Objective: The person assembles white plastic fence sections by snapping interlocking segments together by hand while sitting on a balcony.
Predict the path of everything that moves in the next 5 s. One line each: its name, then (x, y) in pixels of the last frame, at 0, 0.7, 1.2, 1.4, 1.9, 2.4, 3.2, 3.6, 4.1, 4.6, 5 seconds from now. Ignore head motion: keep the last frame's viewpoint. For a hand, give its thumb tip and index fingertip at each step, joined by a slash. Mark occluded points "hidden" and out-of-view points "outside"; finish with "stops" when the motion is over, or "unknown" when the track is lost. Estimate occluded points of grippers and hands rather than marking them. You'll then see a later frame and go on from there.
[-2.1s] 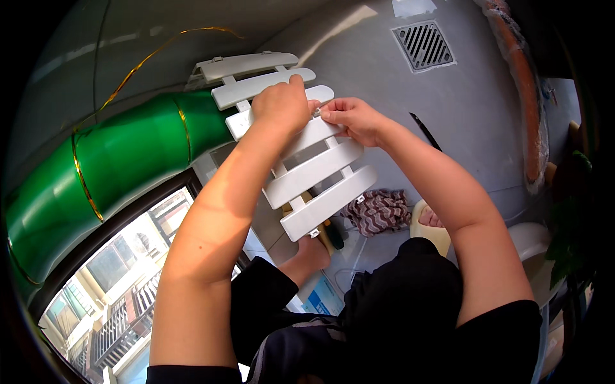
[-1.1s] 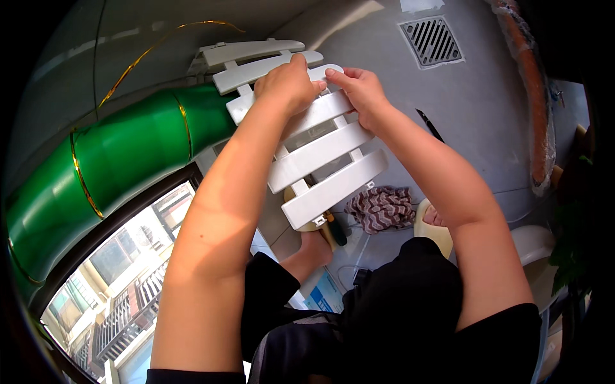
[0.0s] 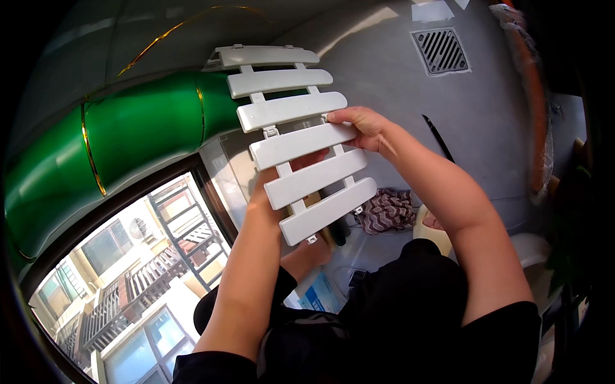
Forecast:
white plastic picket fence: (294, 117) (300, 123) (305, 109) (312, 109) (294, 127) (287, 132) (315, 127) (378, 102) (392, 109) (392, 115) (388, 112)
left hand: (297, 139)/(307, 135) (325, 130)/(327, 116) (313, 123)/(323, 116) (320, 123)/(330, 119) (320, 144)/(346, 134) (318, 158)/(334, 164) (324, 150)/(339, 160) (361, 141)/(368, 148) (385, 155)/(385, 148) stops
right hand: (327, 116)/(325, 116) (333, 121)/(331, 119) (333, 121)/(341, 111) (338, 121)/(343, 81) (334, 144)/(316, 96) (328, 152)/(312, 91) (339, 143)/(339, 83) (390, 100)/(377, 112) (418, 142)/(414, 124) (424, 146)/(414, 128) (420, 139)/(411, 122)

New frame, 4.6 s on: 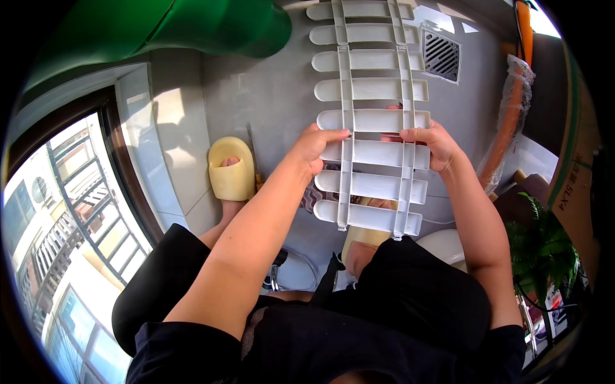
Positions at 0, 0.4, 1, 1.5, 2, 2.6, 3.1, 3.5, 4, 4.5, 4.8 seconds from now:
white plastic picket fence: (371, 91) (370, 86) (372, 86) (376, 76) (379, 70) (387, 72) (398, 87) (408, 108) (412, 114) (495, 40) (488, 60)
left hand: (347, 131)/(347, 125) (348, 128)/(347, 121) (344, 131)/(339, 118) (346, 126)/(340, 106) (350, 125)/(348, 107) (358, 120)/(358, 107) (349, 116)/(349, 112) (331, 125)/(336, 122) (280, 122)/(272, 58) (402, 8)/outside outside
right hand: (403, 134)/(390, 111) (403, 125)/(390, 105) (407, 126)/(391, 112) (422, 123)/(399, 103) (429, 110)/(412, 92) (380, 160)/(396, 120) (451, 156)/(414, 135) (462, 164)/(475, 143) (461, 180)/(476, 149) (570, 127)/(542, 68) (560, 85)/(538, 53)

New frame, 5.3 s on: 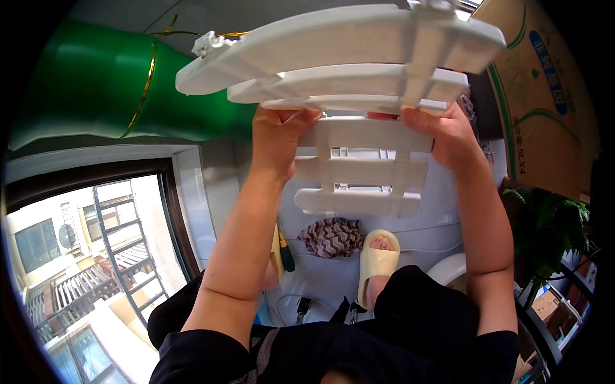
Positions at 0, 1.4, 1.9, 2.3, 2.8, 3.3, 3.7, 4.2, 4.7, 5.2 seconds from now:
white plastic picket fence: (363, 139) outside outside (256, 364) (204, 342) (203, 366) (218, 352) (204, 358) (216, 368) (228, 348)
left hand: (321, 113)/(305, 90) (180, 370)/(103, 302) (166, 370)/(125, 334) (199, 315)/(158, 283) (167, 281)/(147, 231) (136, 361)/(141, 296) (156, 333)/(197, 283) (114, 335)/(128, 310) (111, 334)/(151, 299) (112, 303)/(152, 263)

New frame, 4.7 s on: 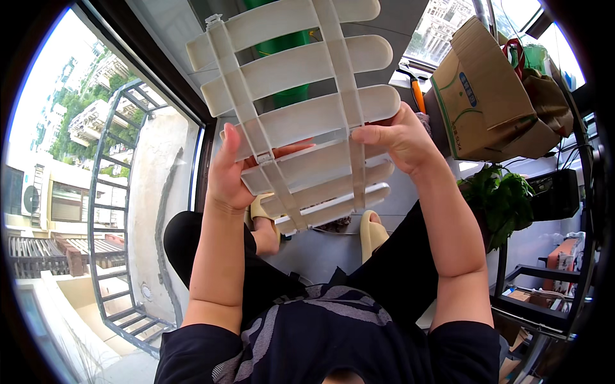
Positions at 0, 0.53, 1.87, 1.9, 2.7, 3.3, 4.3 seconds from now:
white plastic picket fence: (312, 168) (312, 172) (299, 149) (298, 149) (299, 148) (296, 144) (313, 125)
left hand: (218, 122)/(280, 115) (223, 115)/(267, 115) (319, 140)/(325, 145) (319, 140)/(325, 145) (322, 141)/(324, 143) (306, 134)/(320, 134) (286, 130)/(272, 66)
right hand: (355, 132)/(350, 115) (347, 125)/(346, 112) (332, 138)/(333, 125) (331, 138)/(332, 125) (332, 136)/(331, 124) (329, 127)/(331, 116) (292, 91)/(284, 81)

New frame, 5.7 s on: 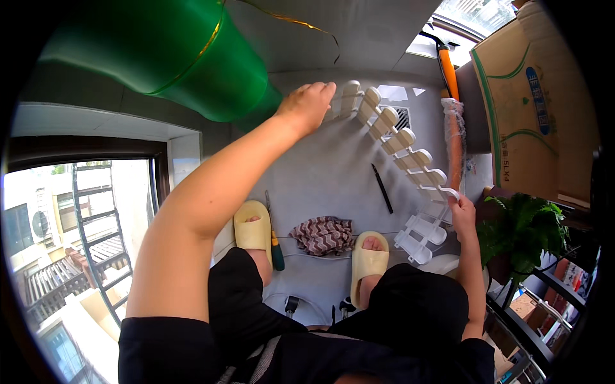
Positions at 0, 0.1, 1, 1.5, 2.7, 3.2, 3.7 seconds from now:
white plastic picket fence: (396, 142) (392, 140) (318, 138) (319, 125) (327, 90) (324, 90) (309, 89)
left hand: (324, 110)/(329, 98) (315, 133)/(325, 122) (215, 61)/(230, 54) (252, 61)/(268, 59) (217, 153)/(205, 139) (215, 134)/(221, 125) (208, 164)/(212, 150)
right hand: (450, 197)/(448, 193) (443, 194)/(441, 189) (383, 156)/(378, 149) (380, 156)/(376, 150) (362, 102)/(365, 105) (365, 106)/(366, 106) (344, 101)/(344, 91)

